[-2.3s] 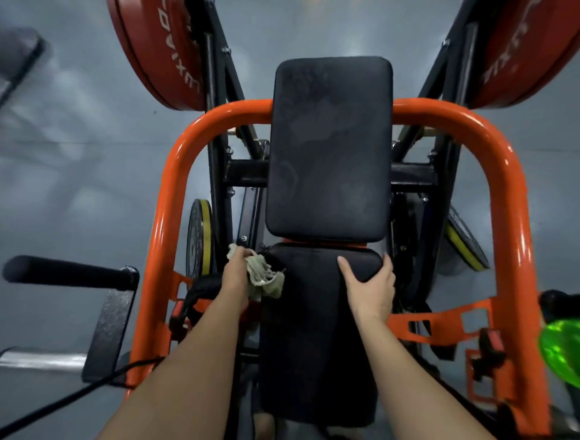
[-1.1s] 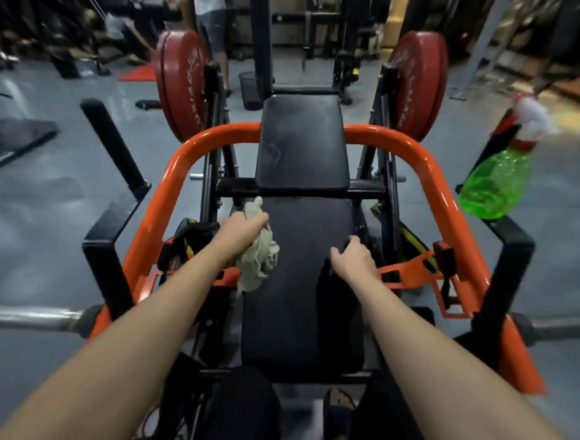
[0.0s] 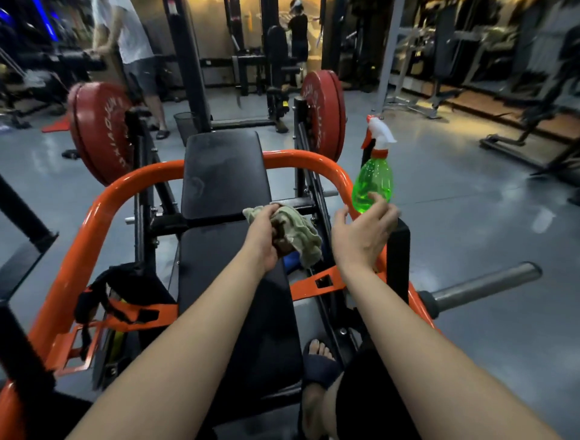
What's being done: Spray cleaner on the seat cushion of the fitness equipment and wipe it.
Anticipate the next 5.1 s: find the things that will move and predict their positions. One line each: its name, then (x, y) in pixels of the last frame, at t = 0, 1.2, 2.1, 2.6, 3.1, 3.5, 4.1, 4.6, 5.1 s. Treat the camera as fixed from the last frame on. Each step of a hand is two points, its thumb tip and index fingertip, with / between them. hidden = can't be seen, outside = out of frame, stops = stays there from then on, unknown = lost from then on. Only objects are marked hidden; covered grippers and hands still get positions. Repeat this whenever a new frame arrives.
pale green cloth: (294, 233) (187, 321) (148, 352) (160, 345) (194, 330) (227, 294) (268, 278) (265, 274) (261, 276)
green spray bottle: (374, 177) (233, 279) (288, 361) (309, 411) (273, 340) (262, 264) (312, 217) (385, 187) (385, 183)
left hand: (281, 206)/(292, 214) (197, 289)/(189, 293) (160, 316)/(168, 324) (169, 312)/(174, 321) (192, 299)/(197, 294) (220, 264)/(229, 269) (255, 250)/(275, 256) (249, 253)/(270, 259) (248, 254)/(267, 262)
right hand: (346, 207)/(371, 197) (215, 246)/(230, 267) (262, 318)/(249, 304) (271, 365)/(264, 358) (256, 293)/(254, 294) (247, 235)/(273, 229) (290, 227)/(324, 208) (360, 195)/(408, 184) (355, 195)/(422, 188)

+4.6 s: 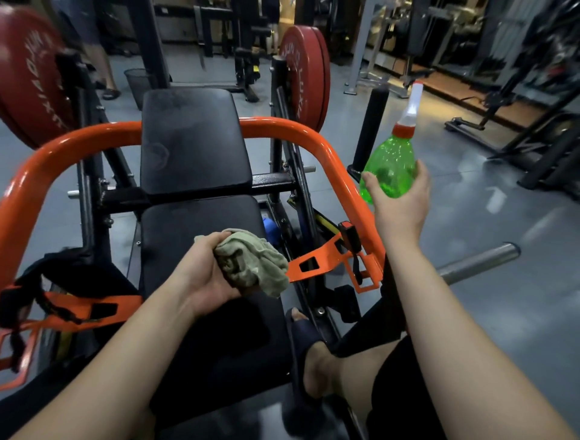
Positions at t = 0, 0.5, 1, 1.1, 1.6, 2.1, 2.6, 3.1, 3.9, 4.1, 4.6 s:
pale green cloth: (254, 261) (248, 263) (227, 251) (223, 251) (216, 239) (230, 215) (253, 238) (212, 204) (177, 205) (171, 208) (247, 200)
green spray bottle: (392, 161) (391, 156) (371, 173) stops
left hand: (233, 236)/(260, 243) (232, 237)/(256, 247) (222, 228)/(239, 238) (214, 226)/(234, 235) (164, 235)/(160, 244) (177, 282)/(171, 262) (187, 295)/(186, 259) (182, 290)/(186, 261) (178, 302)/(189, 266) (183, 295)/(190, 264) (184, 301)/(193, 267)
right hand: (367, 168)/(418, 158) (360, 169)/(431, 162) (217, 272)/(227, 204) (215, 270)/(217, 212) (208, 255)/(210, 224) (238, 232)/(234, 212) (252, 240)/(250, 227) (217, 224)/(211, 202) (186, 216)/(177, 192) (186, 218)/(169, 196) (252, 204)/(252, 190)

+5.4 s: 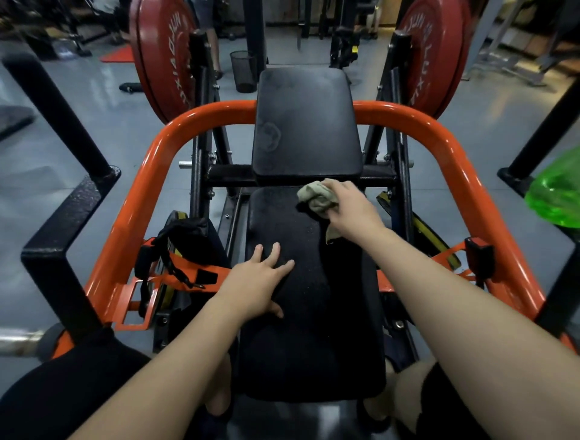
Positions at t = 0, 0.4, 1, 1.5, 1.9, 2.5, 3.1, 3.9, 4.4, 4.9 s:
pale green cloth: (317, 200) (305, 191) (293, 199) (275, 185) (251, 208) (315, 195) (278, 227) (235, 238) (343, 196) (312, 202)
right hand: (334, 209)/(323, 185) (316, 200)/(307, 182) (313, 209)/(298, 188) (282, 199)/(277, 179) (273, 214)/(255, 198) (327, 210)/(321, 190) (304, 236)/(283, 220) (247, 234)/(230, 222) (351, 201)/(362, 188) (306, 201)/(315, 195)

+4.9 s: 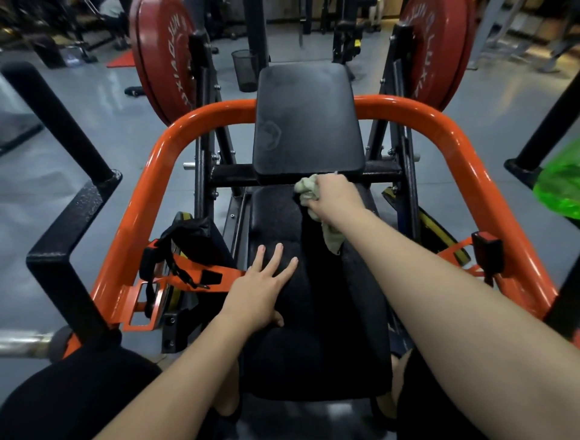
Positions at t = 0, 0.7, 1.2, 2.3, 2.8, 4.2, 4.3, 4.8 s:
pale green cloth: (314, 200) (334, 202) (351, 204) (371, 315) (372, 436) (386, 385) (365, 344) (353, 244)
right hand: (307, 198)/(316, 192) (341, 213)/(336, 198) (347, 198)/(347, 186) (353, 302)/(363, 278) (343, 409)/(324, 389) (394, 383)/(380, 352) (371, 347)/(367, 322) (352, 246)/(366, 235)

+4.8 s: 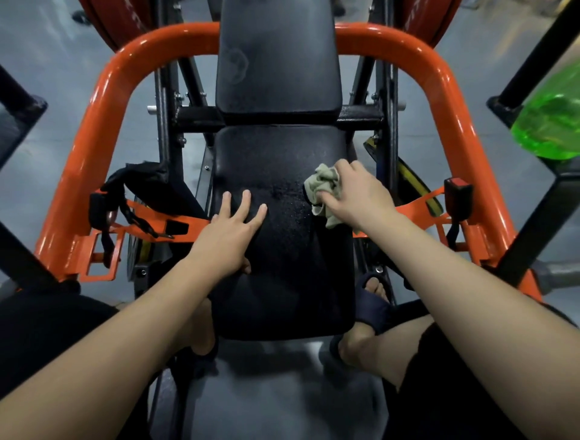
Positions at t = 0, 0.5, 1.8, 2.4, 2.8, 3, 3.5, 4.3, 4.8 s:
pale green cloth: (323, 191) (316, 325) (348, 220) (342, 219) (339, 328) (352, 255) (351, 323) (354, 280) (374, 283)
right hand: (321, 192)/(337, 181) (340, 348)/(329, 319) (338, 213)/(335, 194) (333, 226)/(335, 200) (339, 332)/(330, 317) (340, 247)/(339, 236) (332, 313)/(342, 303) (339, 271)/(346, 261) (364, 267)/(367, 261)

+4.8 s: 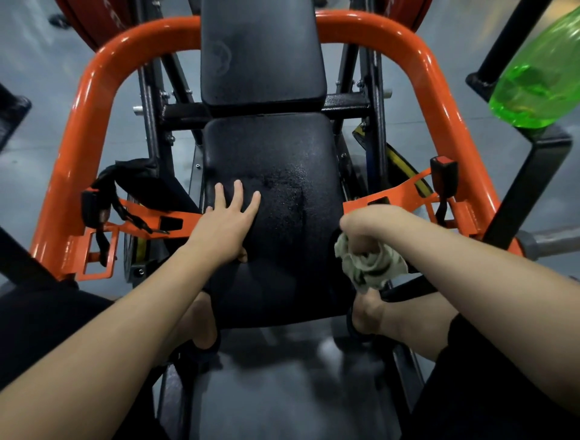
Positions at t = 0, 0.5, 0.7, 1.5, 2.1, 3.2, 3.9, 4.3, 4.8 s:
pale green cloth: (368, 263) (340, 218) (340, 245) (314, 193) (304, 266) (242, 166) (305, 220) (253, 169) (268, 170)
right hand: (358, 247)/(360, 243) (347, 197)/(340, 187) (336, 230)/(331, 226) (323, 185)/(323, 177) (310, 262)/(292, 255) (261, 178)/(250, 163) (309, 226)/(310, 206) (262, 169)/(260, 158) (277, 173)/(273, 155)

